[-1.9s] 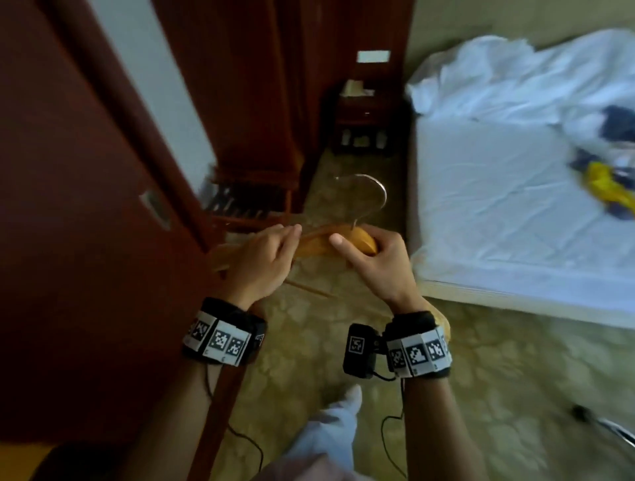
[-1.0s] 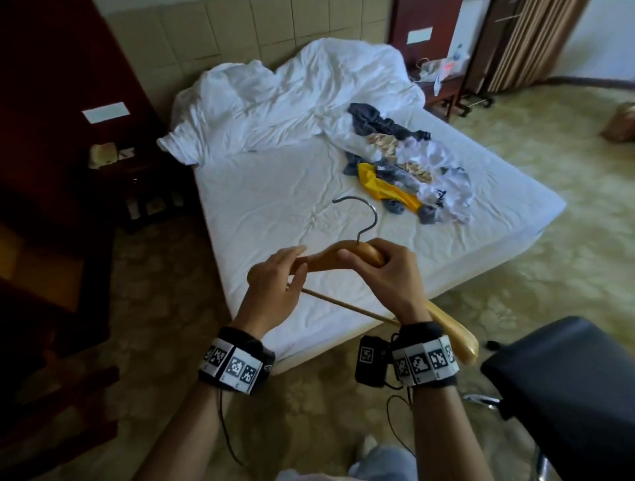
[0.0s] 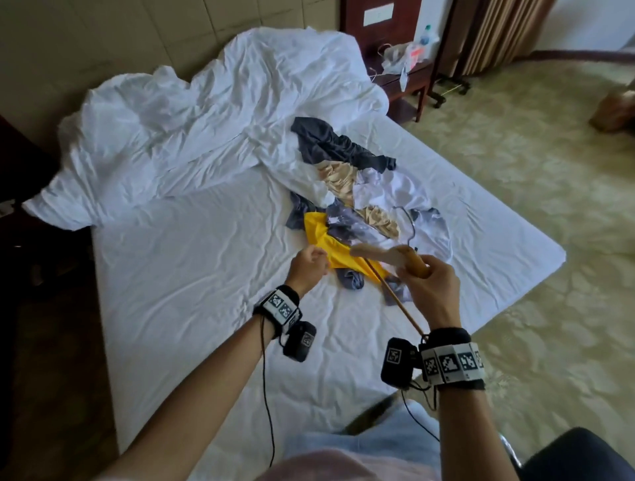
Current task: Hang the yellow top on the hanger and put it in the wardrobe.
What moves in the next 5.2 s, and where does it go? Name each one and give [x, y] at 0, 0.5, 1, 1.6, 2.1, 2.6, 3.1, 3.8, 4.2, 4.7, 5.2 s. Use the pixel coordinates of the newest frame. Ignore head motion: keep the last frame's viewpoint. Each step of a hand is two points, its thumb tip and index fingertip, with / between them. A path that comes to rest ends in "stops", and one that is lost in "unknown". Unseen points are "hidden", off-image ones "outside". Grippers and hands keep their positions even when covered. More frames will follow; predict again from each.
wooden hanger: [407, 260] [399, 213] [401, 224] [404, 235] [428, 234] [410, 180] [377, 103] [303, 82] [304, 78] [294, 74] [300, 80]
yellow T-shirt: [335, 250] [335, 250] [335, 250] [330, 242] [348, 235] [367, 203] [346, 116] [280, 167] [272, 154] [279, 143] [298, 183]
left hand: [323, 257]/[327, 259] [335, 242]/[335, 252] [339, 245]/[334, 253] [335, 252]/[332, 255] [356, 234]/[351, 244] [345, 173]/[346, 179] [320, 56]/[323, 73] [248, 67]/[249, 76] [244, 65]/[242, 81] [240, 55]/[236, 84] [255, 96]/[272, 104]
right hand: [402, 271]/[405, 267] [401, 217]/[398, 217] [380, 209]/[374, 208] [370, 225]/[362, 220] [379, 219]/[375, 215] [405, 187]/[407, 189] [360, 109]/[373, 117] [276, 100]/[283, 94] [276, 100]/[281, 85] [271, 101]/[269, 79] [284, 97]/[288, 98]

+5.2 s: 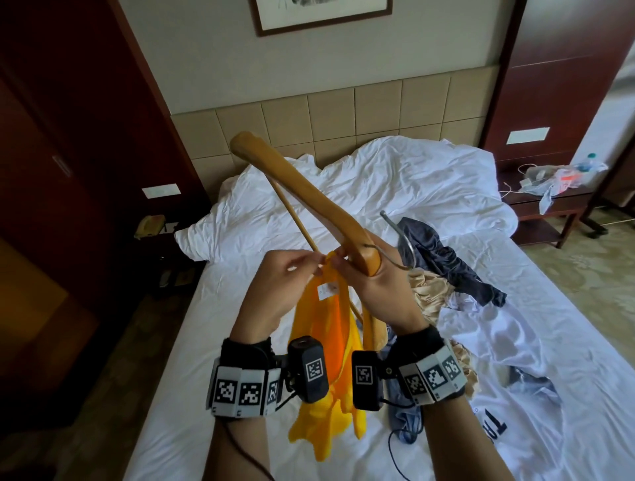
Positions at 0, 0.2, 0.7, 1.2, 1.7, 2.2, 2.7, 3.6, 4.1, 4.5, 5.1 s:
wooden hanger: [359, 248] [362, 250] [373, 248] [370, 253] [370, 254] [349, 274] [369, 286] [338, 275] [352, 266] [358, 268] [355, 264]
yellow T-shirt: [327, 342] [337, 345] [348, 340] [337, 350] [334, 346] [308, 356] [260, 363] [289, 339] [295, 330] [323, 324] [333, 311]
left hand: [313, 251]/[327, 261] [330, 265]/[333, 267] [348, 290]/[340, 287] [327, 281]/[331, 283] [298, 256]/[298, 253] [260, 278]/[261, 286] [226, 295]/[228, 302] [262, 262]/[263, 278] [262, 254]/[257, 237] [335, 264]/[342, 242] [300, 256]/[306, 239]
right hand: [339, 259]/[341, 262] [341, 262]/[344, 263] [350, 257]/[354, 259] [351, 261]/[356, 265] [349, 261]/[355, 268] [346, 276]/[354, 299] [387, 258]/[380, 298] [352, 255]/[353, 297] [382, 246]/[352, 288] [378, 243]/[361, 299] [379, 240]/[371, 297]

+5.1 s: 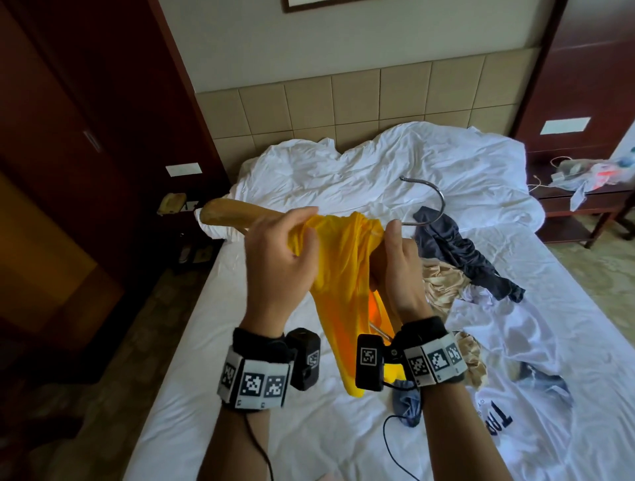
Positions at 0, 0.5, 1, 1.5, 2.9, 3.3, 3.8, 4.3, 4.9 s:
wooden hanger: [367, 238] [375, 241] [348, 262] [337, 259] [277, 198] [291, 209] [279, 206] [271, 212] [265, 233]
yellow T-shirt: [342, 283] [346, 291] [345, 302] [349, 314] [302, 276] [315, 289] [326, 286] [323, 288] [326, 295]
left hand: [313, 227]/[320, 211] [296, 232]/[320, 215] [321, 271]/[328, 248] [350, 263]/[351, 239] [260, 215]/[249, 189] [266, 219]/[258, 193] [258, 227]/[251, 198] [249, 231]/[247, 203] [262, 240]/[262, 216]
right hand: [393, 214]/[381, 273] [402, 221]/[383, 273] [378, 229]/[373, 290] [362, 230]/[359, 275] [348, 261]/[346, 270] [350, 266]/[343, 269] [397, 255]/[399, 260] [406, 243]/[397, 255] [389, 262]/[391, 271]

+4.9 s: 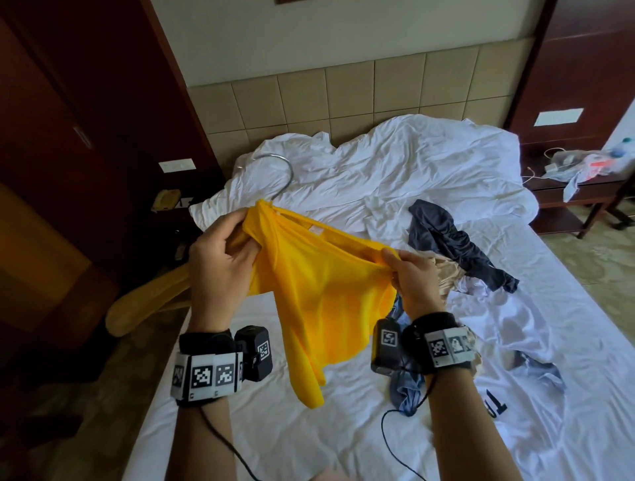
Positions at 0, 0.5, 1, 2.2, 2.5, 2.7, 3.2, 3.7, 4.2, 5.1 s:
wooden hanger: [260, 226] [284, 232] [301, 234] [290, 235] [282, 224] [298, 227] [290, 233] [314, 246] [348, 240] [381, 230]
yellow T-shirt: [322, 288] [328, 296] [332, 298] [332, 289] [328, 275] [327, 281] [321, 297] [333, 304] [354, 310] [322, 298]
left hand: [257, 233]/[257, 209] [288, 238]/[286, 218] [298, 243]/[289, 198] [294, 247]/[288, 226] [291, 238]/[283, 215] [301, 243]/[296, 219] [292, 245]/[291, 223] [311, 250]/[303, 217] [320, 251]/[331, 216] [200, 268]/[209, 250]
right hand: [384, 254]/[386, 263] [352, 240]/[350, 251] [335, 216]/[324, 237] [365, 232]/[346, 212] [384, 238]/[383, 219] [351, 235]/[343, 222] [343, 234]/[340, 252] [317, 229]/[336, 253] [349, 212]/[371, 252] [396, 197]/[409, 247]

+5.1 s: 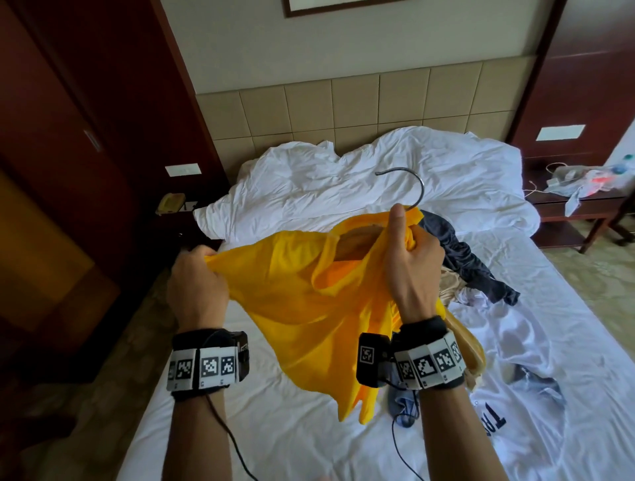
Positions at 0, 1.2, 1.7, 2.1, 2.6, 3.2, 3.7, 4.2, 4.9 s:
wooden hanger: [382, 238] [381, 263] [377, 271] [377, 267] [344, 258] [313, 236] [266, 216] [263, 217] [274, 224]
yellow T-shirt: [322, 303] [311, 342] [334, 348] [334, 344] [314, 342] [305, 329] [297, 321] [293, 320] [296, 326]
left hand: [204, 270]/[213, 252] [193, 263]/[225, 270] [296, 272]/[293, 273] [274, 259]/[288, 256] [308, 251]/[292, 281] [298, 239]/[269, 263] [239, 220]/[228, 259] [238, 222]/[228, 259] [248, 226]/[241, 255]
right hand: [397, 206]/[408, 255] [412, 226]/[419, 277] [407, 237]/[415, 290] [404, 234]/[413, 287] [364, 220]/[377, 272] [360, 225]/[376, 261] [416, 228]/[424, 266] [426, 225]/[407, 246] [384, 233]/[404, 272]

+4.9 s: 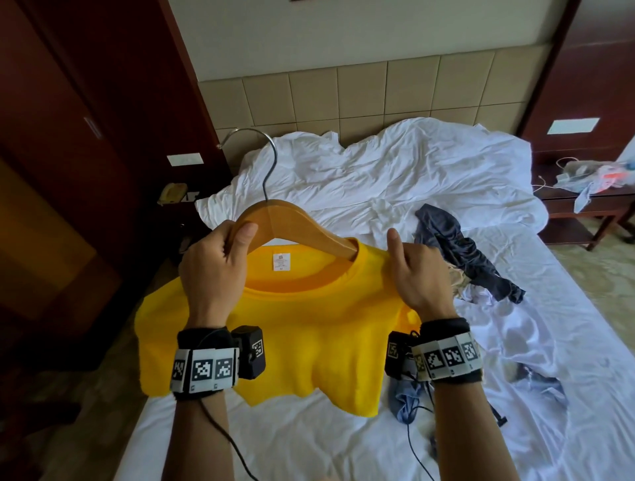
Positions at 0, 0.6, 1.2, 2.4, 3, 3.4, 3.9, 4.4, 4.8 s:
wooden hanger: [276, 220] [346, 250] [395, 249] [321, 248] [304, 247] [282, 239] [244, 212] [178, 231] outside
yellow T-shirt: [298, 327] [328, 342] [347, 339] [324, 338] [305, 343] [286, 333] [245, 300] [183, 332] outside
left hand: [248, 223]/[241, 252] [334, 257]/[319, 274] [288, 245]/[278, 288] [285, 238]/[286, 263] [270, 235]/[271, 260] [254, 241]/[248, 245] [220, 224]/[239, 233] [160, 246]/[176, 249] outside
right hand: [391, 232]/[411, 272] [365, 212]/[340, 229] [429, 206]/[402, 235] [350, 267]/[351, 254] [316, 265]/[329, 257] [300, 258]/[316, 251] [256, 234]/[259, 233] [170, 243]/[178, 259] outside

